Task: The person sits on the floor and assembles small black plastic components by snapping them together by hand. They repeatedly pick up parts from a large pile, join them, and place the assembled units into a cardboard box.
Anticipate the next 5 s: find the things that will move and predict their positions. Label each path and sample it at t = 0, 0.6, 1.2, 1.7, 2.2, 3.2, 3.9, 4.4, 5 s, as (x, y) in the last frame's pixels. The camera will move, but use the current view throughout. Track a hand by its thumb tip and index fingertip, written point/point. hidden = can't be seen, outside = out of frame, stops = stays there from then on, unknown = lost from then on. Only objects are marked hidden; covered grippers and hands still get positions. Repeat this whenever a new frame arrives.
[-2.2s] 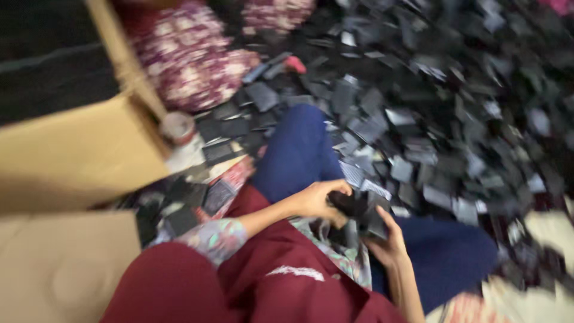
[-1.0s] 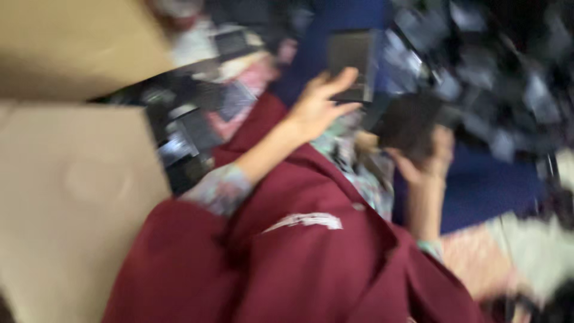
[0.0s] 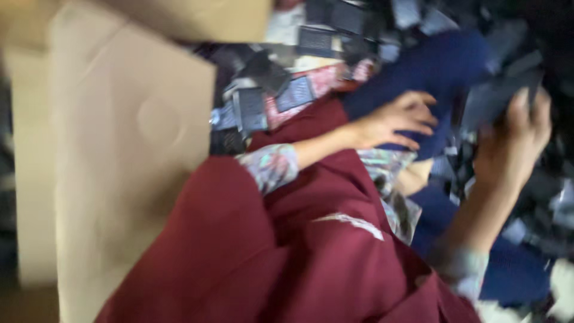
black plastic case: hidden hidden hidden hidden (450, 129) (388, 177) stops
black perforated plastic case: hidden hidden hidden hidden hidden hidden (455, 107) (449, 106) (500, 121)
flat black plastic lid: hidden hidden hidden hidden hidden hidden hidden (484, 115) (549, 145)
left hand: (417, 122)/(431, 105) (398, 97)/(412, 112) (440, 121)/(438, 133) (426, 142)/(422, 149) (448, 126)/(449, 117) (437, 150)/(441, 146) (446, 115)/(465, 99) (457, 103)/(462, 102) (492, 129)/(512, 111)
right hand: (514, 101)/(505, 93) (434, 147)/(438, 130) (532, 177)/(531, 173) (458, 127)/(480, 117) (455, 134)/(455, 133) (475, 163)/(502, 157) (463, 113)/(460, 108) (468, 117)/(505, 101) (546, 149)/(554, 148)

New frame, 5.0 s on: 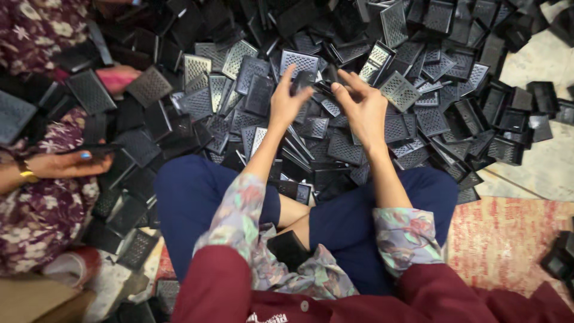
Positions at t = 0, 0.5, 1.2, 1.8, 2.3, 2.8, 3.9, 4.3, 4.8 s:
black perforated plastic case: (302, 83) (295, 96) (286, 102) (280, 110) (270, 124) outside hidden hidden hidden
flat black plastic lid: (334, 79) (309, 96) (293, 102) (289, 110) (319, 102) (357, 100) (399, 102) (375, 99) (368, 101)
left hand: (307, 95)/(297, 67) (284, 82)/(293, 71) (268, 81)/(288, 78) (263, 90)/(281, 87) (235, 93)/(271, 90) (138, 305)/(126, 298) (232, 86)/(225, 82) (295, 140)/(308, 115) (237, 106)/(230, 78)
right hand: (334, 87)/(341, 71) (302, 101)/(309, 80) (294, 110)/(296, 89) (287, 117)/(289, 98) (321, 90)/(321, 76) (371, 79)/(381, 88) (413, 85)/(405, 99) (383, 90)/(378, 85) (374, 94)/(372, 81)

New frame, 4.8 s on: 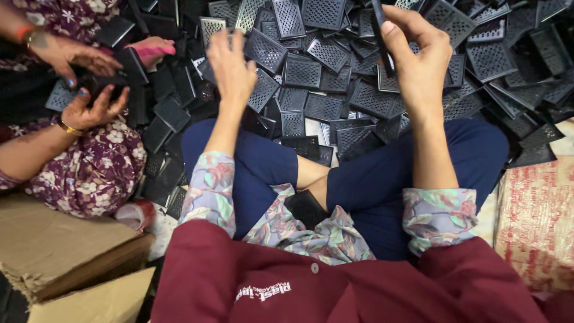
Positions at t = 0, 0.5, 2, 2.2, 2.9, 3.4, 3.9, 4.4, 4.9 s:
flat black plastic lid: (383, 36) (397, 42) (462, 4) (499, 9) (480, 19) (385, 31) (332, 44) (324, 56) (311, 64)
black perforated plastic tray: hidden hidden hidden hidden outside (350, 53) (331, 69) (316, 75) (308, 74)
left hand: (255, 64)/(244, 33) (285, 47)/(266, 17) (391, 20)/(386, 10) (513, 54)/(544, 32) (362, 26)/(357, 18) (324, 18)/(328, 28) (316, 42)/(332, 36) (284, 38)/(320, 30) (278, 37)/(315, 34)
right hand: (389, 25)/(388, 10) (403, 22)/(402, 9) (485, 10)/outside (523, 14)/outside (499, 9)/outside (380, 39)/(381, 19) (335, 61)/(336, 37) (326, 68)/(332, 52) (312, 77)/(316, 55)

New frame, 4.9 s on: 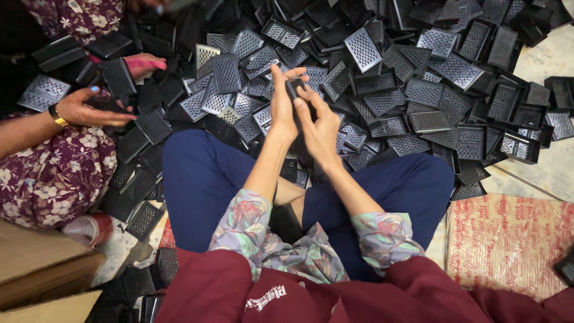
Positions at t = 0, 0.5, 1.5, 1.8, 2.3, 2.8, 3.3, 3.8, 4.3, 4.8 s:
flat black plastic lid: (297, 94) (272, 95) (280, 227) stops
black perforated plastic tray: (293, 102) (269, 99) (280, 230) stops
left hand: (271, 68)/(301, 71) (240, 69)/(262, 78) (279, 213)/(286, 191) outside outside outside outside outside (248, 114)/(273, 111) (242, 102)/(247, 99)
right hand: (298, 103)/(302, 87) (286, 123)/(292, 93) (314, 104)/(309, 98) (291, 123)/(287, 117) (289, 126)/(284, 118) (288, 129)/(283, 121) (292, 126)/(286, 119) (290, 127)/(285, 119) (292, 47)/(293, 37) (267, 91)/(275, 81)

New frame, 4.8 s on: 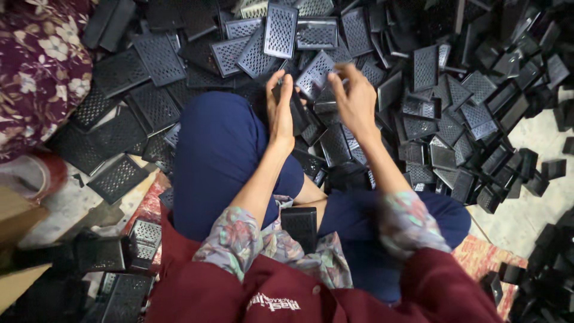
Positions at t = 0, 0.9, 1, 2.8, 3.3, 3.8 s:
black perforated plastic case: (294, 109) (272, 94) (274, 94) hidden hidden (290, 110)
black perforated plastic lid: hidden (327, 146) (322, 143) (348, 152) (281, 155) hidden
left hand: (287, 80)/(286, 74) (239, 68)/(264, 63) (241, 68)/(266, 63) unknown
right hand: (322, 80)/(331, 70) (332, 131)/(329, 122) (318, 128)/(322, 113) (368, 154)/(365, 151) (311, 146)/(303, 141) (351, 123)/(350, 120)

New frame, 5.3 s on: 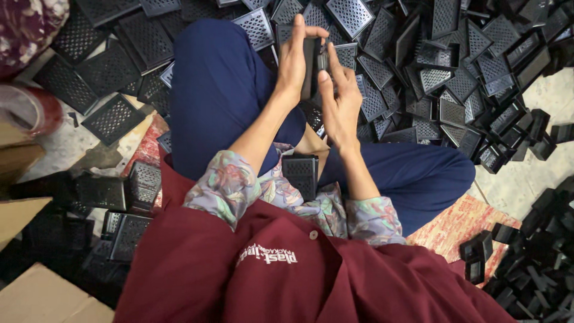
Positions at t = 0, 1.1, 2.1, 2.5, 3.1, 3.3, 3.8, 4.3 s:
black perforated plastic case: (309, 67) (315, 58) (345, 199) (336, 186) stops
black perforated plastic tray: hidden hidden hidden hidden (302, 58) (295, 54) (297, 68) (308, 79)
left hand: (296, 18)/(324, 36) (310, 30)/(317, 18) (294, 26)/(302, 30) (293, 24)/(297, 33) (293, 9)/(278, 1) (297, 15)/(302, 12) (264, 8)/(281, 17) (288, 21)/(316, 37)
right hand: (320, 76)/(330, 46) (317, 65)/(325, 36) (355, 179)/(343, 169) (332, 80)/(335, 72) (318, 58)/(323, 45) (329, 15)/(328, 18) (320, 38)/(347, 2) (338, 49)/(324, 50)

